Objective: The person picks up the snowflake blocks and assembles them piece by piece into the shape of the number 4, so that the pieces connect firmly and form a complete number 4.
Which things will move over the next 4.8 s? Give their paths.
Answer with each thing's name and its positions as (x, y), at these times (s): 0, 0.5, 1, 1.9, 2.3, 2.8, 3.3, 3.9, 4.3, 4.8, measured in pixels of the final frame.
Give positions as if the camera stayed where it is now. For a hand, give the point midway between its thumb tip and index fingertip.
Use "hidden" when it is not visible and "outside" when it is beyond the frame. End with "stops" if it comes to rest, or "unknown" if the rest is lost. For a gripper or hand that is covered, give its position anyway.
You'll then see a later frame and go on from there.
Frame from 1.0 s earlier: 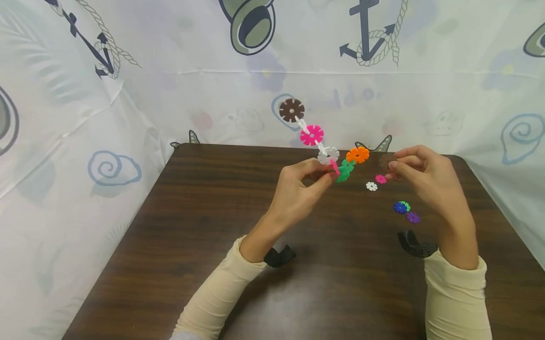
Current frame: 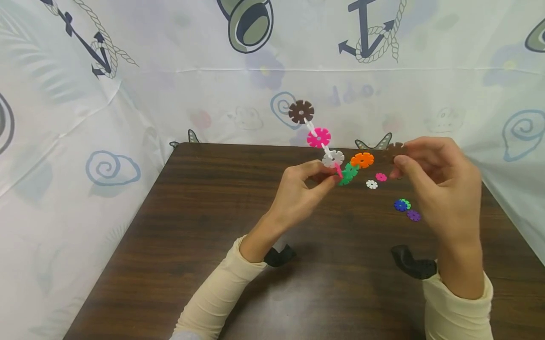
multicolored snowflake block assembly: (333, 159) (337, 161) (340, 162) (340, 166) (342, 167) (342, 166) (335, 173) (333, 176) (324, 170) (320, 166)
brown snowflake block: (395, 153) (386, 152) (384, 153) (378, 157) (380, 156) (374, 156) (371, 159) (365, 160) (358, 155) (352, 149)
left hand: (332, 178) (332, 180) (334, 180) (330, 179) (332, 180) (332, 182) (336, 183) (343, 182) (337, 175) (332, 168)
right hand: (393, 155) (385, 151) (386, 151) (379, 155) (380, 155) (375, 156) (371, 156) (361, 158) (394, 144) (450, 159)

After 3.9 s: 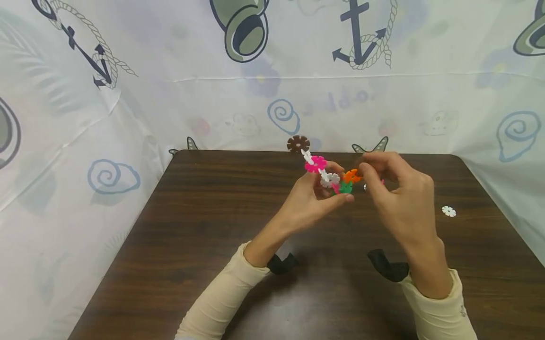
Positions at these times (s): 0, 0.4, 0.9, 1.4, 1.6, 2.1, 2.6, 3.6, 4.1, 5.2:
multicolored snowflake block assembly: (330, 179) (322, 174) (317, 170) (316, 170) (316, 172) (312, 173) (314, 173) (305, 170) stops
brown snowflake block: (360, 163) (353, 159) (348, 153) (347, 154) (348, 155) (342, 155) (344, 157) (335, 156) (335, 157) (338, 160)
brown snowflake block: hidden (394, 177) (394, 177) (394, 177) (394, 177) (394, 177) (391, 180) (394, 183) (391, 159) (384, 146)
left hand: (340, 185) (333, 179) (329, 172) (330, 175) (329, 176) (326, 179) (328, 178) (320, 171) stops
right hand: (356, 162) (387, 148) (444, 160) (422, 184) (409, 184) (393, 180) (380, 181) (390, 178) (387, 154) (380, 146)

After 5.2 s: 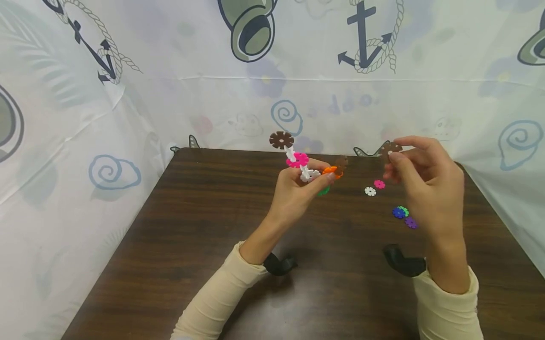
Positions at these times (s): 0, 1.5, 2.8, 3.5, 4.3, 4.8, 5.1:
brown snowflake block: (390, 150) (353, 165) (352, 163) (347, 156) stops
white snowflake block: (449, 218) (449, 218) (449, 218) (449, 218) (449, 218) (447, 215) (441, 208)
right hand: (385, 149) (350, 163) (352, 157) (451, 169) (448, 215) (439, 211) (436, 205)

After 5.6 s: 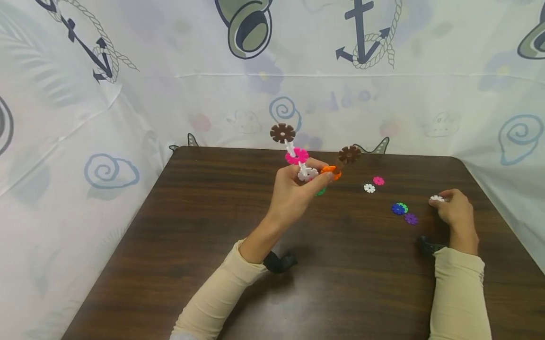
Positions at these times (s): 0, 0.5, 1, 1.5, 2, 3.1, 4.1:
multicolored snowflake block assembly: (307, 174) (308, 174) (305, 172) (306, 175) (308, 175) (314, 180) (317, 180)
brown snowflake block: (350, 155) (349, 155) (346, 153) (338, 152) (336, 152) (346, 160) (347, 164)
white snowflake block: (437, 198) (415, 186) (399, 153) (391, 145) (389, 143) (370, 144) (366, 151)
left hand: (325, 175) (325, 175) (323, 172) (323, 171) (325, 168) (334, 173) (337, 176)
right hand: (429, 197) (405, 182) (389, 152) (380, 144) (377, 142) (362, 142) (356, 149)

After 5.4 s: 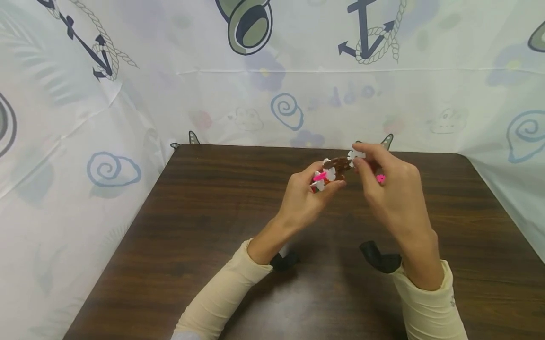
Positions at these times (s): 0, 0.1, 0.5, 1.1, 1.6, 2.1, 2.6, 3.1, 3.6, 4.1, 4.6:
multicolored snowflake block assembly: (323, 179) (324, 179) (319, 177) (312, 176) (310, 176) (309, 176) (310, 177) stops
white snowflake block: (356, 157) (356, 157) (350, 155) (351, 148) (349, 146) (350, 146) (352, 149) stops
pink snowflake block: (381, 178) (381, 178) (381, 178) (381, 178) (381, 178) (381, 178) (381, 178) (381, 178) (385, 184) (390, 187) (397, 171)
right hand: (347, 154) (347, 154) (342, 154) (361, 138) (438, 136) (419, 175) (395, 181) (374, 177) (375, 182) (378, 186) (377, 171)

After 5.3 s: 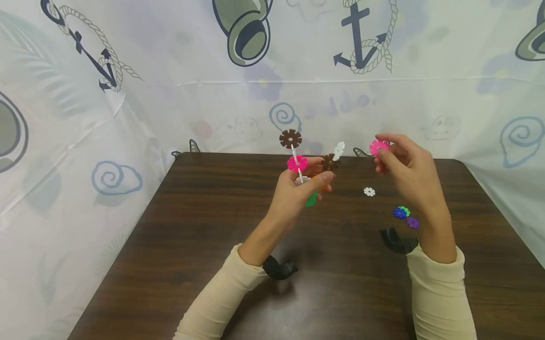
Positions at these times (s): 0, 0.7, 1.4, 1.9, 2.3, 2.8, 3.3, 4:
brown snowflake block: (330, 161) (326, 159) (335, 167) (336, 170) (333, 169) (333, 168) (328, 163) (332, 166)
white snowflake block: (339, 150) (335, 149) (347, 158) (349, 162) (345, 161) stops
pink snowflake block: (379, 148) (411, 143) (384, 144) (365, 152) (358, 152) (357, 150) (351, 143) (356, 147)
right hand: (369, 144) (403, 140) (381, 141) (362, 150) (353, 150) (358, 146) (414, 145) (386, 184)

